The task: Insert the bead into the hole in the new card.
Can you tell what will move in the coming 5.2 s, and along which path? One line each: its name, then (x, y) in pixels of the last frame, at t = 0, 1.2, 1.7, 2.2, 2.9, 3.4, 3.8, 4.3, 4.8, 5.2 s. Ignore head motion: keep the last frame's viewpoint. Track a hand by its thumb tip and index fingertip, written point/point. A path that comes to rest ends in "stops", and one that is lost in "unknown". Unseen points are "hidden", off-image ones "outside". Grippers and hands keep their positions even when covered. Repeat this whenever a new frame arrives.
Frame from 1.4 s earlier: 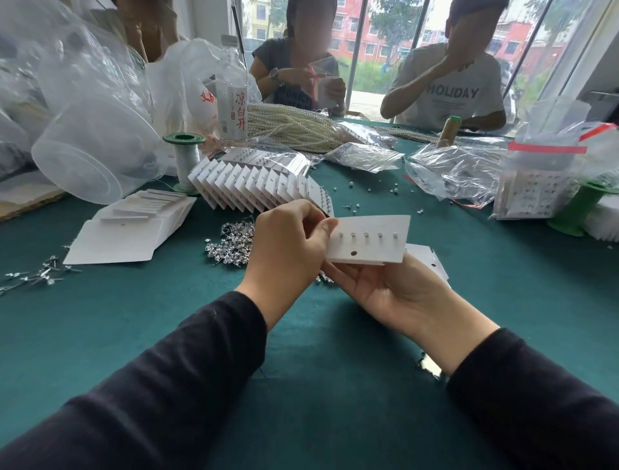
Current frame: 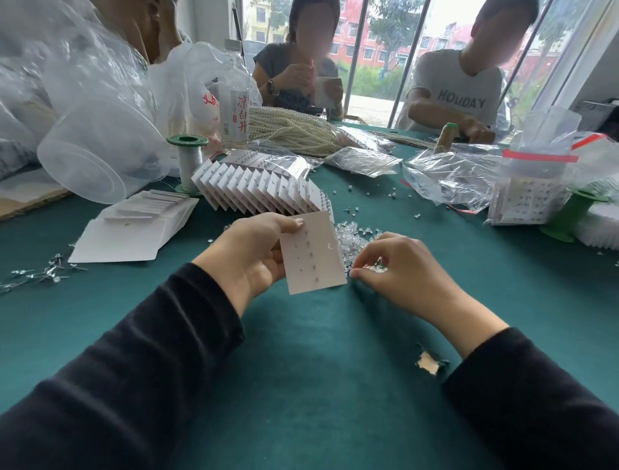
white earring display card with studs: (312, 252) (331, 291) (330, 295) (326, 296) (328, 299) (372, 255) (385, 257) (386, 261) (384, 263) (381, 266)
left hand: (302, 226)/(308, 227) (335, 258)/(332, 261) (330, 263)/(329, 259) (325, 264)/(330, 255) (323, 266)/(328, 253) (213, 214)/(225, 211) (237, 252)/(238, 246) (240, 248)/(240, 251) (248, 217)/(250, 214) (319, 230)/(317, 234)
right hand: (350, 269)/(350, 269) (341, 252)/(337, 255) (340, 255)/(339, 260) (334, 257)/(337, 259) (337, 261)/(335, 266) (365, 232)/(363, 229) (372, 235)/(355, 229) (379, 242)/(354, 238) (375, 246)/(362, 244) (366, 246)/(357, 244)

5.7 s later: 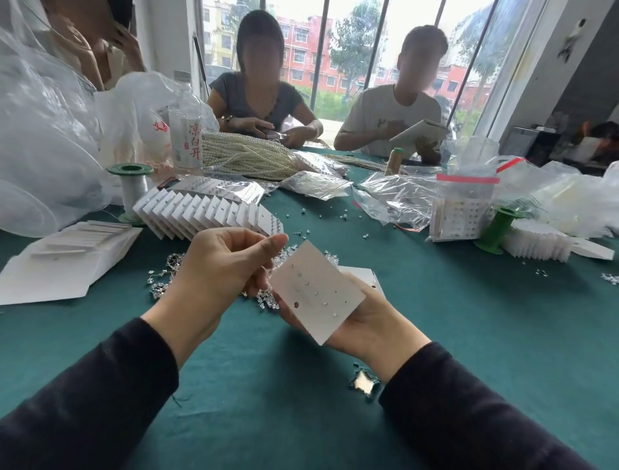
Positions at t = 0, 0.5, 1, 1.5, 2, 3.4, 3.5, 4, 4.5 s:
white earring display card with studs: (316, 292) (316, 294) (317, 296) (311, 298) (309, 299) (285, 313) (294, 316) (295, 321) (296, 320)
left hand: (289, 240)/(276, 256) (291, 266)/(291, 262) (295, 267)/(299, 265) (293, 266)/(292, 265) (293, 262)/(290, 267) (270, 282)/(263, 291) (275, 284)/(270, 294) (277, 286)/(278, 294) (280, 287)/(282, 298)
right hand: (304, 272)/(293, 272) (302, 274)/(290, 269) (298, 277)/(286, 271) (288, 280)/(282, 268) (281, 282)/(283, 273) (323, 278)/(319, 283) (326, 279)/(321, 286) (323, 273)/(320, 274) (283, 276)/(281, 278)

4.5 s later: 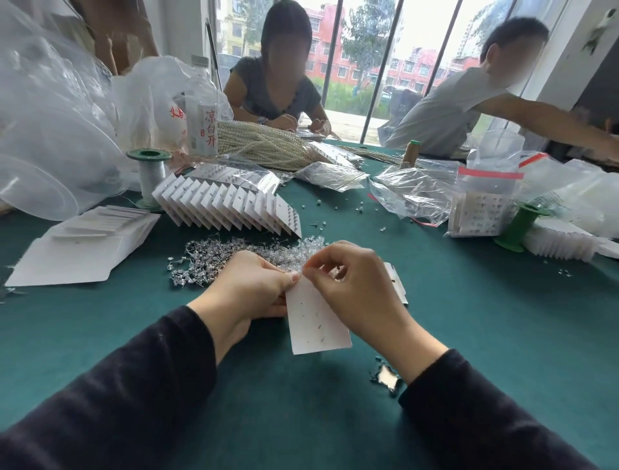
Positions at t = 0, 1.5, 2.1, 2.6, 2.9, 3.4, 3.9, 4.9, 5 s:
white earring display card with studs: (316, 312) (311, 315) (307, 314) (311, 309) (321, 278) (321, 279) (329, 283) (314, 304) (318, 302)
left hand: (300, 278)/(302, 288) (295, 278)/(293, 291) (293, 281)/(283, 296) (297, 266)/(298, 281) (189, 248)/(181, 245) (200, 267)/(204, 265) (202, 251)/(196, 255) (197, 271)/(188, 257) (190, 266)/(186, 261)
right hand: (304, 267)/(303, 269) (298, 284)/(300, 289) (297, 280)/(297, 287) (298, 272)/(297, 277) (324, 245)/(322, 244) (315, 246)/(315, 247) (313, 258)/(311, 253) (312, 298)/(310, 294) (312, 288)/(311, 287)

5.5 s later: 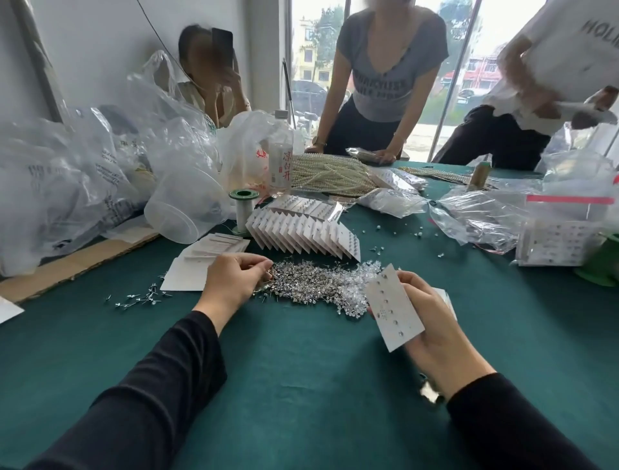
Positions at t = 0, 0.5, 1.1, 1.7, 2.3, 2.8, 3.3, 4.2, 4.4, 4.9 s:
white earring display card with studs: (393, 307) (398, 306) (384, 316) (390, 313) (389, 316) (379, 318) (375, 319) stops
left hand: (271, 263)/(270, 263) (291, 264)/(283, 266) (359, 287)/(355, 293) (217, 272)/(215, 273) (289, 274)/(288, 273) (362, 288)/(363, 287) (367, 281)/(362, 279) (366, 288)/(362, 290) (369, 290)/(362, 291) (385, 294)/(370, 293)
right hand: (383, 286)/(385, 281) (386, 285)/(386, 281) (373, 294)/(368, 290) (379, 293)/(370, 283) (378, 294)/(373, 290) (368, 301)/(364, 286) (362, 297)/(351, 277) (359, 298)/(344, 283) (360, 299)/(345, 281) (360, 296)/(362, 285)

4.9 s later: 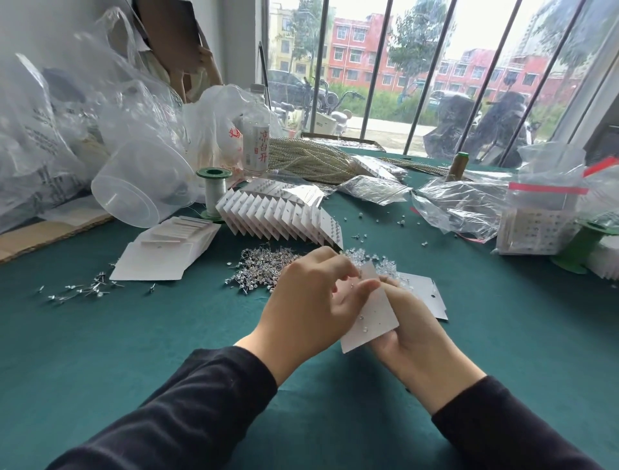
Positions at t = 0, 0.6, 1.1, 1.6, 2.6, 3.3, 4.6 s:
white earring display card with studs: (362, 310) (336, 290) (330, 305) (333, 306) (325, 303) (333, 311) (333, 314)
left hand: (377, 279)/(359, 280) (313, 278)/(325, 279) (309, 288)/(317, 289) (314, 289)/(318, 291) (306, 288)/(310, 289) (318, 297)/(322, 298) (312, 303)/(325, 292)
right hand: (348, 283)/(349, 271) (352, 268)/(341, 259) (369, 282)/(366, 286) (370, 273)/(367, 273) (370, 276)/(368, 277) (335, 291)/(334, 297) (328, 299)/(331, 306)

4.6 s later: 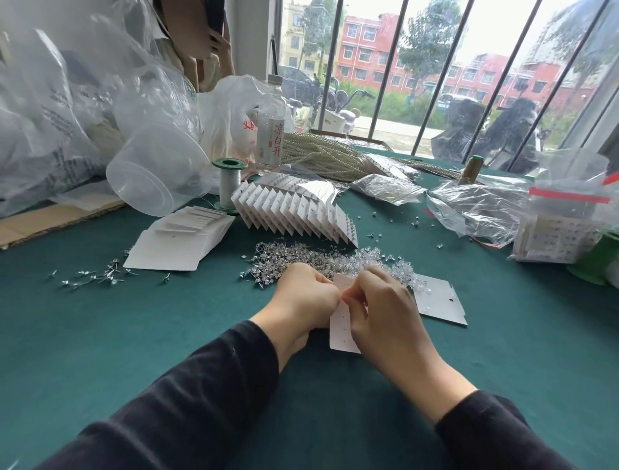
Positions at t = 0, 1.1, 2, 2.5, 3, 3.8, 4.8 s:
white earring display card with studs: (352, 314) (353, 309) (352, 309) (382, 289) (399, 291) (381, 302) (331, 271)
left hand: (330, 301)/(343, 291) (341, 291)/(350, 291) (334, 294)/(345, 297) (257, 249)/(258, 239) (263, 248)/(264, 255) (370, 283)/(370, 286) (315, 269)/(319, 272)
right hand: (348, 298)/(352, 305) (350, 290)/(349, 293) (351, 288)/(350, 296) (381, 264)/(380, 264) (399, 273)/(380, 259) (373, 284)/(353, 270) (380, 288)/(376, 289)

